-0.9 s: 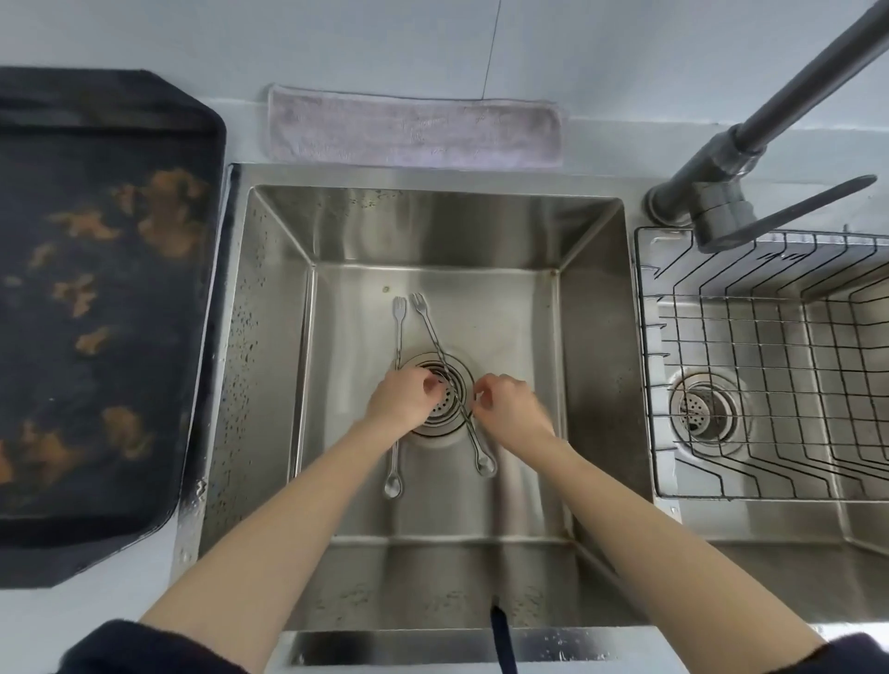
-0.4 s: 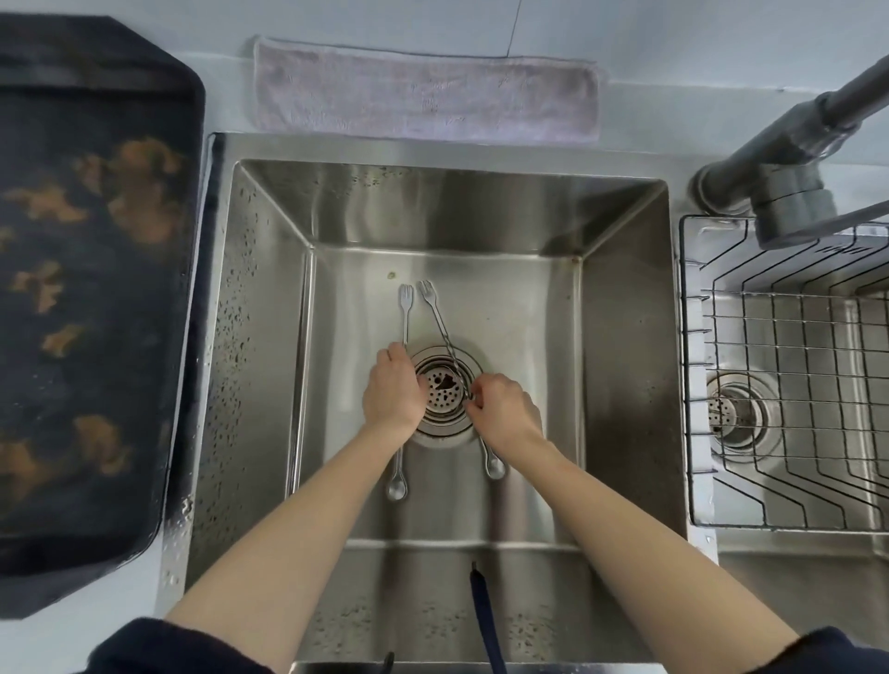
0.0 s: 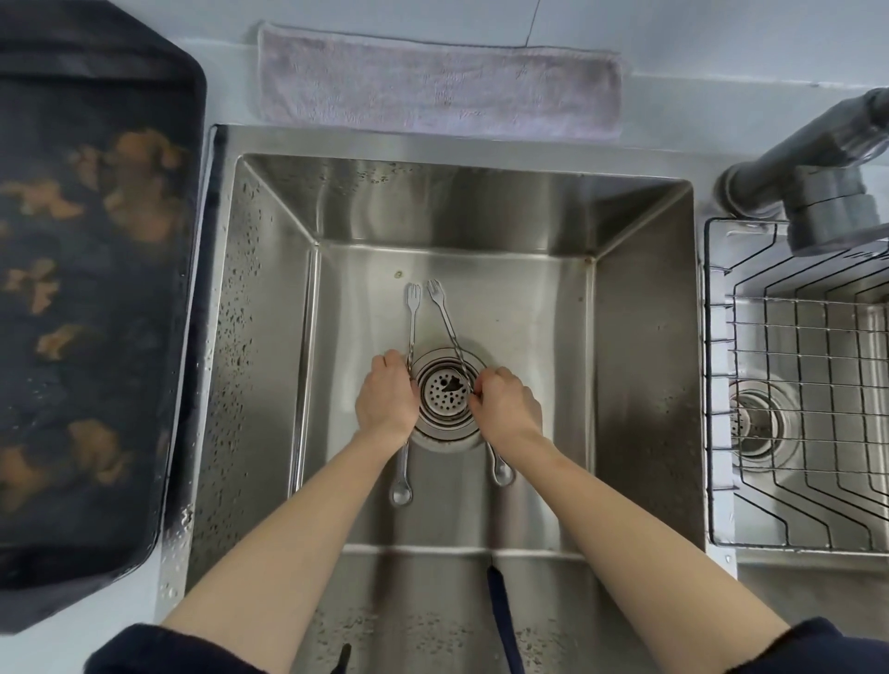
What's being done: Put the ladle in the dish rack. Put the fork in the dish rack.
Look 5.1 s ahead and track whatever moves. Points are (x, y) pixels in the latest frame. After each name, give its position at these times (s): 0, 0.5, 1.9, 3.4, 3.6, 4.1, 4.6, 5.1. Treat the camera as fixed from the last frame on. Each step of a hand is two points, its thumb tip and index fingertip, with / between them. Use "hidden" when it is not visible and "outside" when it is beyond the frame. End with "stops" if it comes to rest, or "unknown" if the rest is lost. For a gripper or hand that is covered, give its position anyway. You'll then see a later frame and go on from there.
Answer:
long twisted metal ladle spoon: (408, 395) (400, 393) (519, 465) (739, 398) (728, 387) (721, 387) (741, 394) (888, 436)
long twisted metal fork: (467, 381) (473, 385) (797, 429) (875, 375) (840, 369) (817, 370) (827, 376) (827, 376)
left hand: (409, 374)/(399, 363) (401, 378)/(397, 368) (554, 367)/(538, 341) (742, 319)/(705, 303) (727, 314)/(695, 302) (720, 312)/(688, 298) (738, 318)/(706, 304) (827, 341)/(822, 341)
right hand: (474, 389)/(482, 384) (486, 393)/(483, 392) (836, 435)/(789, 410) outside/(885, 368) (882, 366)/(849, 362) (862, 369)/(827, 358) (880, 374)/(842, 351) (855, 447)/(819, 427)

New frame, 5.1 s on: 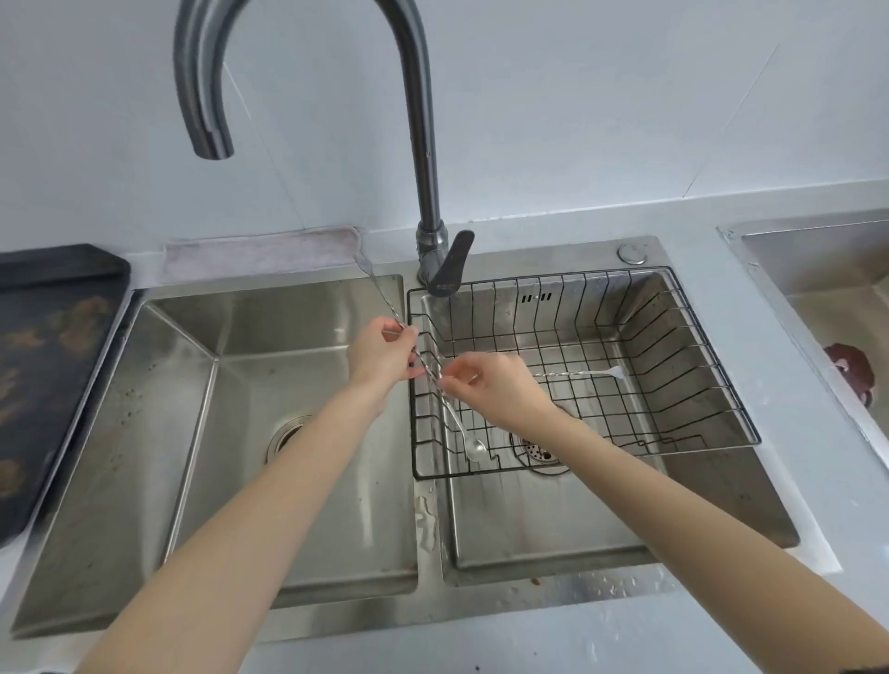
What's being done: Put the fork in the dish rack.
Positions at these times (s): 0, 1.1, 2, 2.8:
long twisted metal ladle spoon: (418, 356) (536, 366) (538, 401) (536, 410)
left hand: (412, 324)/(410, 325) (501, 348)/(499, 344) (509, 399)/(506, 403) (504, 404)/(502, 406)
right hand: (438, 376)/(440, 377) (571, 365)/(561, 362) (573, 392)/(569, 396) (569, 394)/(565, 399)

